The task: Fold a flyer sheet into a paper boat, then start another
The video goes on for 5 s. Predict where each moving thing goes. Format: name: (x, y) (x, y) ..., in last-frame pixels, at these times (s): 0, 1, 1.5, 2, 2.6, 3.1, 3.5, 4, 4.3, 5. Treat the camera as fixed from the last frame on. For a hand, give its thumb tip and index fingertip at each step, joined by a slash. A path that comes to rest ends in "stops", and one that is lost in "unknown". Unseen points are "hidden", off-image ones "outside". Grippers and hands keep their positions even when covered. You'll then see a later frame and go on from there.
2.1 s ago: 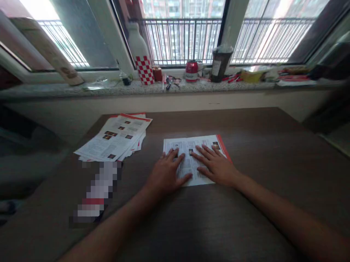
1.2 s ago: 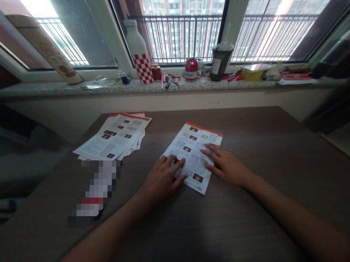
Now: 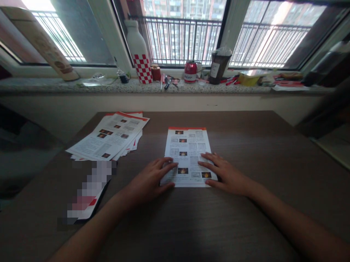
left hand: (171, 184)/(178, 165) (168, 189)/(169, 159) (167, 189)/(170, 160) (167, 190)/(168, 159) (167, 189)/(169, 159) (167, 190)/(169, 159) (166, 193)/(170, 163) (159, 173)/(171, 163) (159, 172)/(171, 165) (160, 172)/(171, 167)
right hand: (207, 183)/(199, 164) (213, 185)/(203, 166) (212, 185)/(203, 167) (215, 188)/(204, 167) (218, 186)/(209, 173) (219, 183)/(214, 180) (218, 177)/(216, 178) (218, 171)/(213, 170) (218, 177)/(212, 169) (218, 170)/(209, 163)

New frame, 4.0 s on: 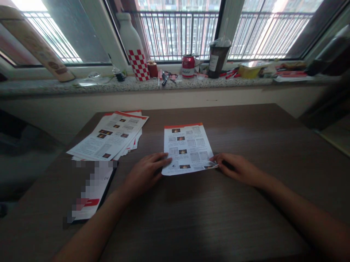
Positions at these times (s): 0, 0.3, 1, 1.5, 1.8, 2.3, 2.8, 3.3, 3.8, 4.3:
left hand: (161, 171)/(172, 161) (160, 169)/(172, 162) (161, 169)/(172, 164) (160, 171)/(171, 164) (160, 169)/(171, 164) (167, 161)/(170, 162) (166, 161)/(168, 163) (167, 160)/(170, 163) (168, 159)/(169, 160) (170, 163)/(173, 154)
right hand: (219, 167)/(215, 166) (220, 173)/(214, 164) (220, 166)/(211, 159) (218, 164)/(212, 163) (218, 163)/(212, 162) (216, 157)/(210, 157) (216, 157)/(215, 162) (216, 156)/(218, 162) (214, 152)/(218, 158) (212, 156)/(208, 149)

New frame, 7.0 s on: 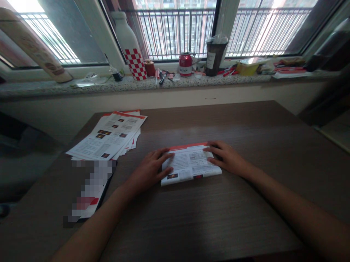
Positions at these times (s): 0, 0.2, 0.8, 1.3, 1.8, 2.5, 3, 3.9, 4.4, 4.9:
left hand: (171, 168)/(174, 156) (170, 167)/(174, 155) (170, 168)/(174, 156) (170, 160)/(174, 156) (169, 156)/(172, 151) stops
right hand: (209, 159)/(203, 151) (209, 159)/(203, 151) (209, 160)/(203, 151) (207, 155)/(204, 152) (205, 152)/(203, 147) stops

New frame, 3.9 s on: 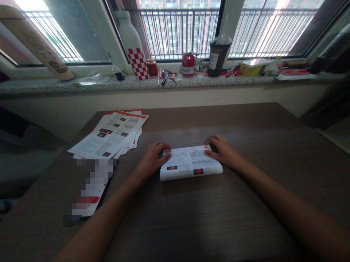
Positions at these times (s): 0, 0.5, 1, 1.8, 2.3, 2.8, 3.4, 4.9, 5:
left hand: (169, 154)/(170, 151) (170, 155)/(173, 152) (169, 155)/(171, 150) (173, 156)/(178, 158) (178, 161)/(180, 161) (189, 170)/(185, 156) (188, 171)/(188, 156) (184, 170)/(188, 154) (184, 170)/(188, 154)
right hand: (206, 151)/(206, 147) (205, 152)/(202, 148) (205, 152)/(201, 149) (205, 152)/(201, 150) (205, 152)/(200, 149) (205, 152)/(201, 149) (205, 152)/(201, 149) (186, 174)/(188, 150) (186, 177)/(188, 150)

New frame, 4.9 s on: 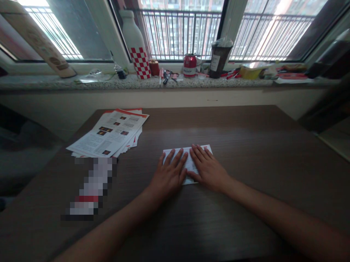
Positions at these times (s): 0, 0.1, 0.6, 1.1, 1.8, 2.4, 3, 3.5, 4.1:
left hand: (184, 169)/(188, 154) (184, 169)/(188, 154) (183, 181)/(185, 159) (182, 182)/(185, 159) (175, 168)/(176, 159) (187, 191)/(196, 173) (188, 191)/(196, 173) unknown
right hand: (186, 174)/(188, 150) (186, 176)/(188, 150) (185, 182)/(188, 149) (200, 178)/(202, 146) (201, 174)/(194, 163) (201, 159)/(200, 160) (202, 138)/(202, 140) (198, 142)/(199, 142) (199, 157)/(201, 159)

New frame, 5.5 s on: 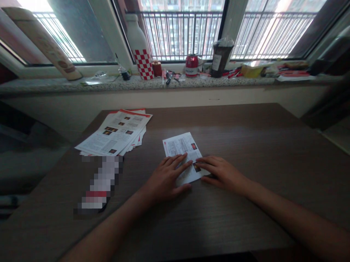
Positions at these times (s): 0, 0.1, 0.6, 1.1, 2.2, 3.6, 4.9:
white flyer sheet with red header: (184, 157) (185, 157) (187, 155) (184, 152) (198, 148) (196, 176) (197, 173)
left hand: (190, 187)/(194, 164) (188, 188)/(193, 165) (177, 184)/(187, 169) (179, 170)/(182, 168) (166, 152)/(166, 151) (173, 160)/(175, 158) (195, 196)/(209, 190)
right hand: (202, 180)/(194, 169) (202, 180)/(195, 169) (206, 171)/(197, 167) (208, 170)/(200, 169) (221, 148)/(219, 154) (214, 155)/(215, 155) (212, 156)/(211, 153)

